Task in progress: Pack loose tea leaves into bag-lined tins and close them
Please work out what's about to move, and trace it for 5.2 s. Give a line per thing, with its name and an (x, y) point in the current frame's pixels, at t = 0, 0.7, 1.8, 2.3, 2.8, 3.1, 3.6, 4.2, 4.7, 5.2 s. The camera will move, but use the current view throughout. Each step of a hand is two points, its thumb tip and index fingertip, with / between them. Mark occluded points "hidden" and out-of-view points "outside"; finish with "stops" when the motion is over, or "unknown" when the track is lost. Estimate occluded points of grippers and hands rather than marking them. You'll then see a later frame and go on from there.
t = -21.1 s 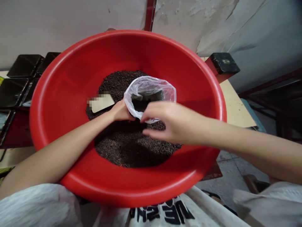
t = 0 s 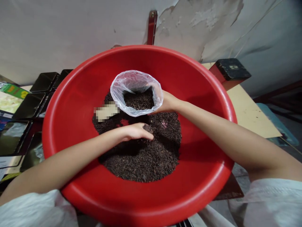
handful of dark tea leaves: (147, 129) (145, 93) hidden hidden hidden hidden hidden hidden hidden hidden
handful of dark tea leaves: hidden hidden hidden (142, 119) (138, 75) hidden hidden hidden hidden hidden
left hand: (151, 141)/(150, 137) (149, 100)/(145, 91) (148, 146)/(133, 135) (150, 132)/(147, 131) (148, 78)/(146, 79) (148, 97)/(142, 92) (130, 111)/(123, 118) (142, 98)/(142, 101) (144, 101)/(143, 102) (160, 122)/(159, 121)

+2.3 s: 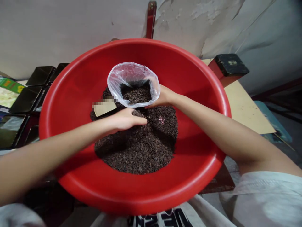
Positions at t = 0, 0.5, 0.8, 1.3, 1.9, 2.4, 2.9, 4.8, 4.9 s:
handful of dark tea leaves: (138, 114) (135, 69) hidden hidden hidden hidden hidden hidden hidden
left hand: (146, 127)/(143, 126) (144, 72)/(143, 73) (145, 91)/(139, 86) (127, 106)/(120, 113) (139, 93)/(139, 96) (141, 96)/(140, 97) (156, 116)/(156, 116) (137, 88)/(137, 79) (127, 84)/(123, 73)

